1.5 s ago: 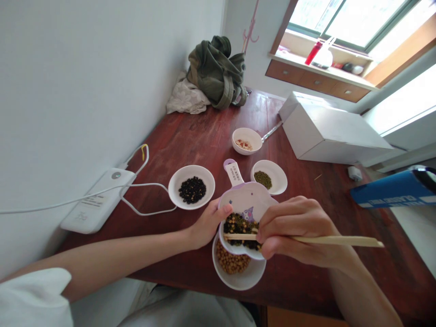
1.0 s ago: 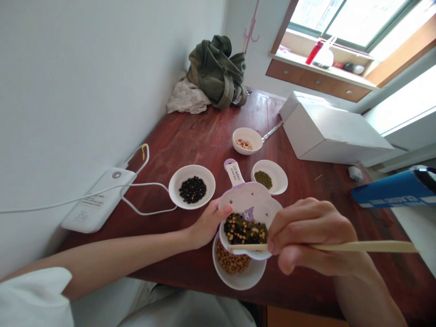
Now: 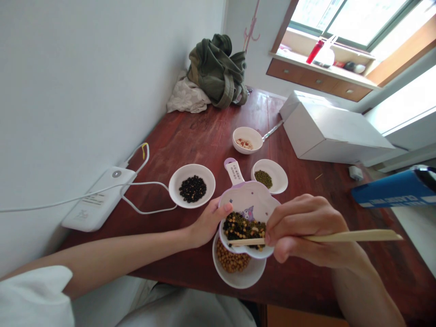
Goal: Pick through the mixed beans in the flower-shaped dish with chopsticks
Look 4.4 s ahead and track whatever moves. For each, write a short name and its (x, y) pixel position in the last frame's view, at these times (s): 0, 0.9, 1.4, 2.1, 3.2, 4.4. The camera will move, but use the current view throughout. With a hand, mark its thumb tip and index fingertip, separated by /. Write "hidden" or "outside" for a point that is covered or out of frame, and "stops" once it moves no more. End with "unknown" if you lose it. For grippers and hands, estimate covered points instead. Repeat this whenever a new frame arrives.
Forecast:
pair of wooden chopsticks: (304, 239) (306, 241) (305, 243) (308, 240) (302, 221) (298, 235)
right hand: (271, 263)/(270, 259) (272, 273)/(271, 260) (272, 275)/(269, 261) (275, 268)/(276, 255) (325, 214)/(294, 224) (325, 238)/(282, 237)

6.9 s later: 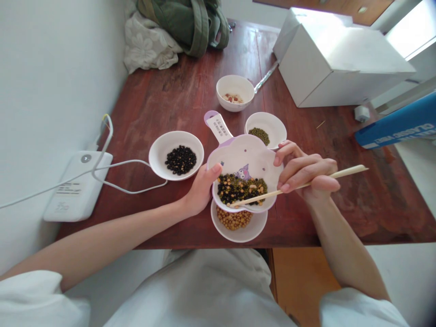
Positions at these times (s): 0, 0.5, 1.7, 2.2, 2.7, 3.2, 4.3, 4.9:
pair of wooden chopsticks: (294, 188) (297, 186) (295, 188) (308, 183) (309, 188) (309, 186) (291, 190) (296, 190)
right hand: (331, 183)/(280, 195) (343, 180)/(286, 192) (319, 183)/(278, 197) (355, 176)/(294, 192) (337, 183)/(290, 196) (356, 181)/(292, 194) (306, 203)/(274, 200) (316, 196)/(278, 198)

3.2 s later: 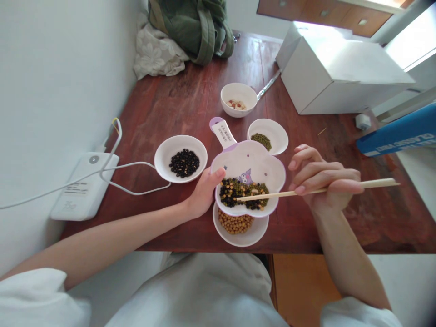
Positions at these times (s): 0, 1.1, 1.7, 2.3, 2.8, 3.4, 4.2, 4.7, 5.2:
pair of wooden chopsticks: (311, 192) (293, 195) (298, 195) (300, 194) (299, 193) (294, 194) (295, 196) (299, 194) (307, 185)
right hand: (356, 187)/(294, 199) (308, 208)/(277, 204) (318, 202)/(280, 203) (317, 203)/(281, 203) (320, 197)/(284, 201) (302, 204)/(277, 202) (308, 205)/(278, 203) (321, 196)/(285, 202) (346, 167)/(301, 189)

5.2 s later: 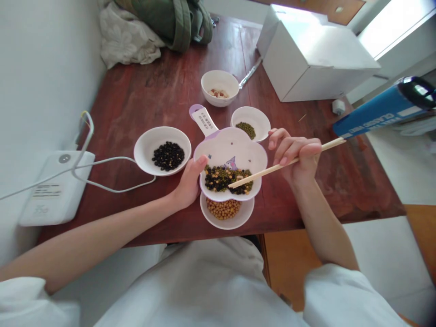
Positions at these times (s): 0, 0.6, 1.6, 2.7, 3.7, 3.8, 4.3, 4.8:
flower-shaped dish of mixed beans: (230, 163) (231, 166) (234, 171) hidden (236, 172) stops
pair of wooden chopsticks: (283, 165) (277, 158) (274, 164) (274, 165) (280, 164) (279, 164) (272, 169) (271, 170)
right hand: (313, 145)/(279, 171) (306, 142)/(276, 161) (293, 156)/(262, 166) (299, 153)/(265, 167) (297, 164)/(266, 166) (294, 163)/(264, 167) (278, 173)/(255, 173) (273, 175)/(255, 175)

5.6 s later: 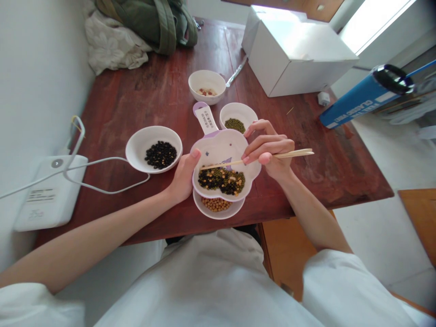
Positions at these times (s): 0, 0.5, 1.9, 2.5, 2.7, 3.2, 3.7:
flower-shaped dish of mixed beans: (225, 164) (226, 166) (224, 164) (220, 162) (218, 162) (214, 161) (205, 160)
pair of wooden chopsticks: (255, 160) (259, 162) (270, 160) (274, 151) (284, 157) (295, 149) (252, 173)
left hand: (196, 147)/(218, 160) (195, 147)/(214, 162) (195, 147)/(208, 150) (192, 143)/(214, 139) (189, 143)/(215, 139) (180, 142)/(206, 145) (167, 147)/(189, 150)
right hand: (258, 161)/(245, 165) (258, 163)/(246, 171) (280, 155)/(262, 168) (308, 125)/(276, 159) (315, 133)/(281, 165) (343, 99)/(304, 146) (230, 174)/(255, 185)

